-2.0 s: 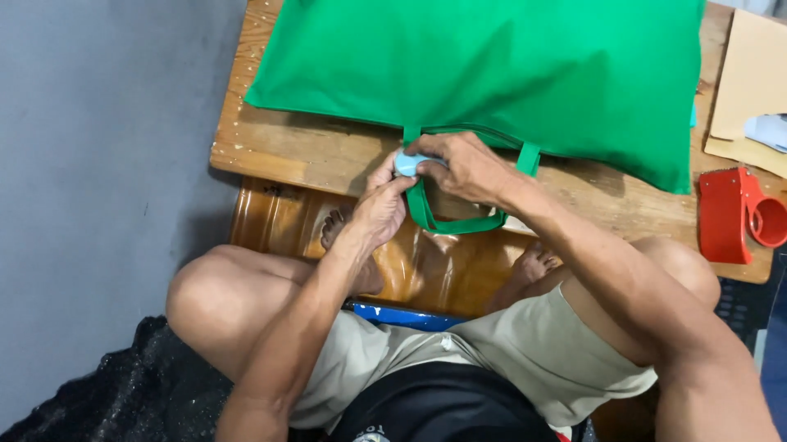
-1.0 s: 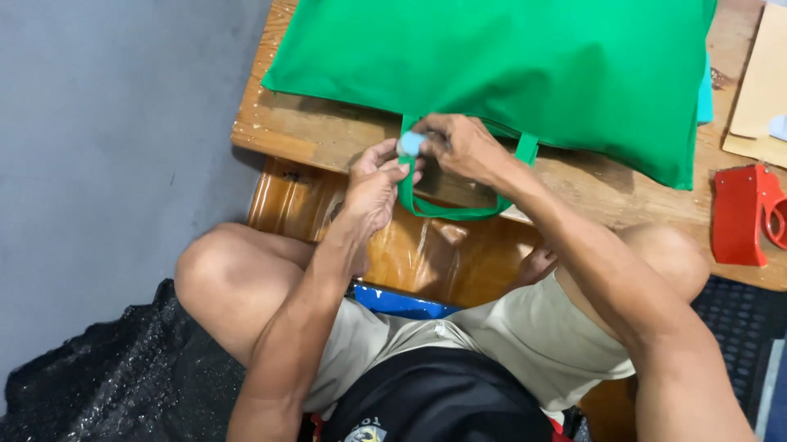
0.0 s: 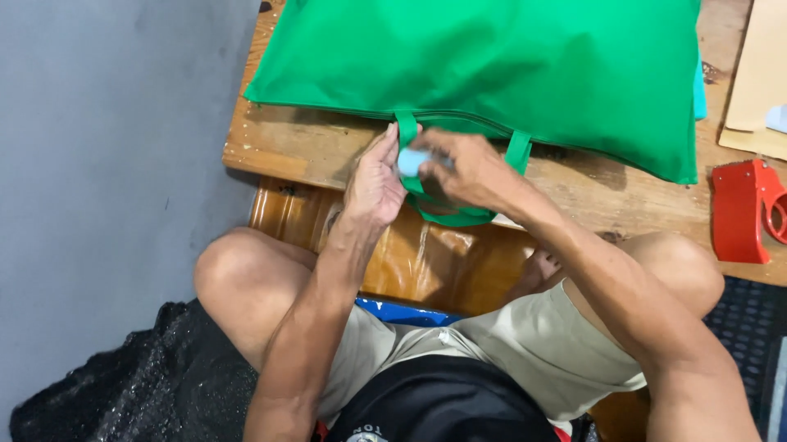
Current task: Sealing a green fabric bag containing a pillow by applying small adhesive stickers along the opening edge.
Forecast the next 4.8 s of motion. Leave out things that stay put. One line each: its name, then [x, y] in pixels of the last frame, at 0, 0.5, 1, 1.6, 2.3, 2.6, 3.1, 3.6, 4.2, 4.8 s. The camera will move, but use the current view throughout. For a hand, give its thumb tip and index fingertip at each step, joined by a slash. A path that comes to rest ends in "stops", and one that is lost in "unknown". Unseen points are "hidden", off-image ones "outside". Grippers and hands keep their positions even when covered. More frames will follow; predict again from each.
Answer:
small light blue brush: [419, 161] [436, 141] [442, 162] [430, 161] [450, 181] [426, 176] [446, 174] [445, 180] [443, 187] [463, 176]
stuffed green fabric bag with handles: [486, 61] [481, 39] [484, 49] [476, 68] [464, 76] [461, 79] [466, 78] [468, 79] stops
left hand: [393, 126]/[409, 123] [407, 104]/[408, 84] [425, 129]/[422, 114] [410, 148]/[409, 142] [415, 155]/[401, 135] [413, 159]/[399, 144] [409, 166]/[385, 141] [448, 155]/[463, 147] [421, 193]/[418, 197] [421, 200]/[413, 204]
right hand: [421, 168]/[413, 152] [443, 143]/[430, 124] [440, 166]/[437, 147] [434, 171]/[428, 156] [459, 179]/[453, 173] [438, 189]/[433, 168] [451, 185]/[450, 171] [449, 193]/[447, 174] [451, 200]/[449, 184] [467, 190]/[463, 177]

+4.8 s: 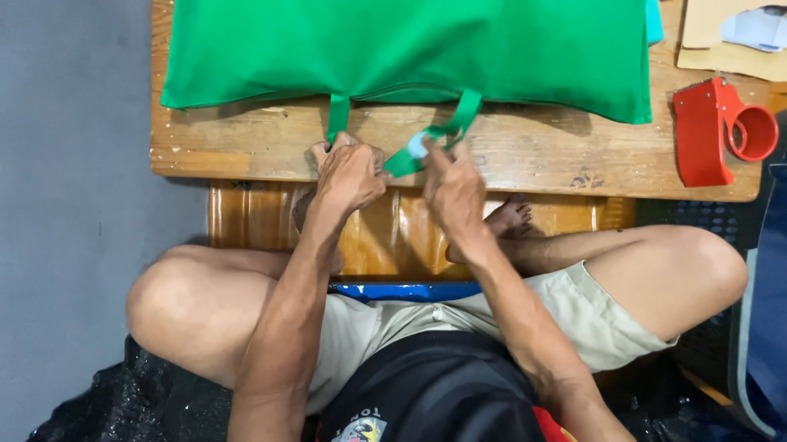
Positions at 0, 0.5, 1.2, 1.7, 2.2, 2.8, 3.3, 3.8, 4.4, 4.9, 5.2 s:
small light blue brush: [421, 147] [437, 126] [443, 119] [462, 99] [448, 127] [558, 19] [562, 15] outside outside [475, 59] outside
stuffed green fabric bag with handles: [409, 43] [400, 42] [396, 38] [397, 38] [399, 31] [434, 11] outside outside outside outside outside
left hand: [382, 180]/[374, 186] [384, 175]/[377, 171] [385, 186]/[403, 180] [383, 186]/[401, 180] [398, 193]/[395, 182] [365, 164]/[390, 157] outside outside outside outside outside
right hand: [428, 162]/[420, 148] [442, 143]/[435, 127] [452, 126]/[447, 109] [466, 115]/[460, 96] [457, 139]/[452, 118] [562, 27]/outside [566, 26]/[568, 3] outside outside [488, 55]/[471, 55] outside

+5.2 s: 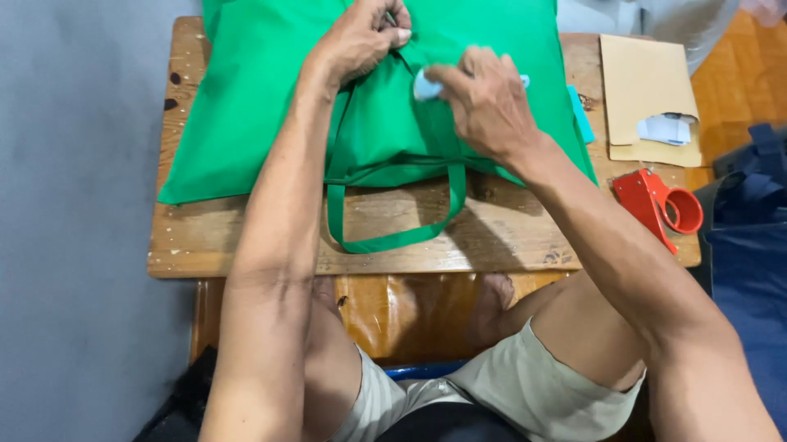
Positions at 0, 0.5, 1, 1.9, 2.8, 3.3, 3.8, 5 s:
small light blue brush: [432, 85] [444, 113] [537, 123] [539, 122] [525, 85] [473, 104] [489, 91] [425, 51]
stuffed green fabric bag with handles: [381, 83] [384, 82] [425, 80] [445, 72] [454, 60] [451, 68] [446, 70] [405, 55]
left hand: [406, 36]/[406, 31] [407, 40]/[401, 27] [415, 154]/[432, 150] [470, 146]/[493, 75] [487, 45]/[525, 1] outside [433, 1]/outside outside
right hand: [443, 86]/[429, 74] [451, 114]/[441, 102] [544, 135]/[552, 111] [535, 146]/[542, 113] [515, 109]/[529, 75] [482, 117]/[491, 89] [483, 115]/[490, 85] [427, 68]/[426, 46]

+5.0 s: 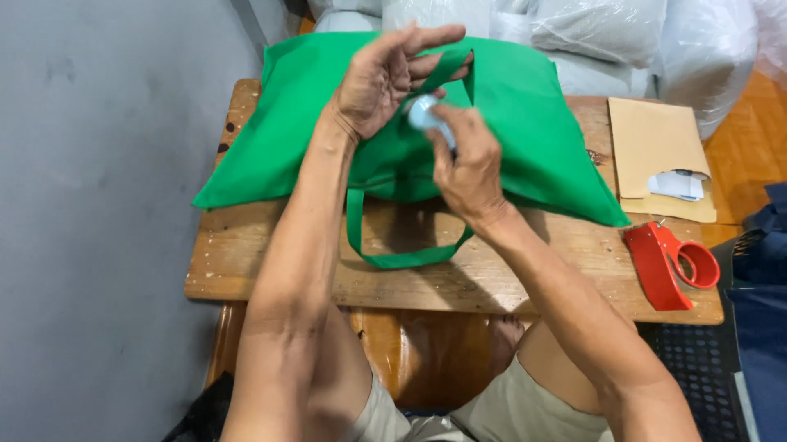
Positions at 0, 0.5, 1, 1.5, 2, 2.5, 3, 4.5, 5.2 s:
small light blue brush: [429, 118] [392, 132] [409, 115] [385, 127] [352, 201] [474, 115] [452, 143] [447, 153] [358, 215]
left hand: [413, 33]/[463, 38] [409, 48]/[448, 37] [426, 90]/[439, 48] [415, 67]/[419, 70] [412, 73]/[413, 68] [409, 78]/[408, 65] [407, 82]/[410, 68] [404, 95]/[408, 83] [402, 90]/[403, 79]
right hand: [430, 131]/[430, 114] [418, 138]/[398, 122] [421, 127]/[408, 108] [398, 141]/[383, 127] [379, 197]/[360, 194] [458, 130]/[479, 111] [452, 161]/[460, 135] [451, 169]/[461, 144] [374, 221]/[356, 212]

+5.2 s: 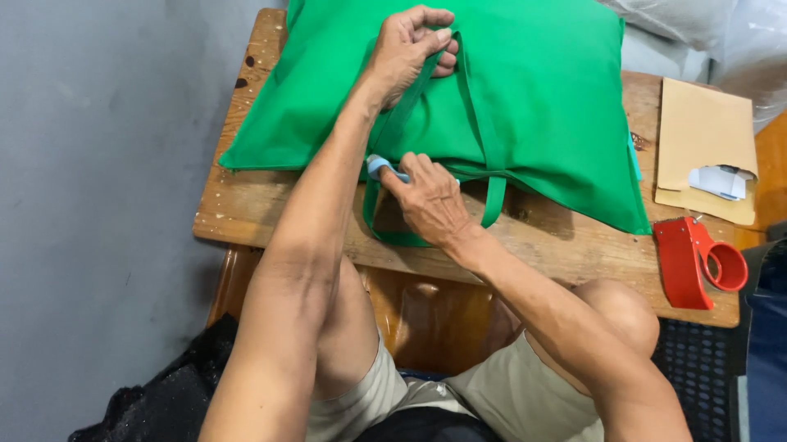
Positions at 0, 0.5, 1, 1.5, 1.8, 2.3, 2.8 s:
small light blue brush: [385, 168] [502, 169] [486, 227] [484, 223] [481, 227] [476, 232] [474, 235]
stuffed green fabric bag with handles: [445, 86] [442, 90] [444, 95] [455, 99] stops
left hand: [450, 32]/[453, 20] [461, 34]/[461, 37] [477, 69]/[481, 47] [470, 124]/[478, 60] [467, 126]/[469, 60] [474, 134]/[482, 68] [473, 136]/[482, 68]
right hand: [401, 177]/[384, 164] [506, 186]/[516, 165] [476, 237]/[485, 223] [478, 231]/[487, 235] [475, 236]/[488, 240] [471, 241]/[477, 244] [472, 245]/[485, 236]

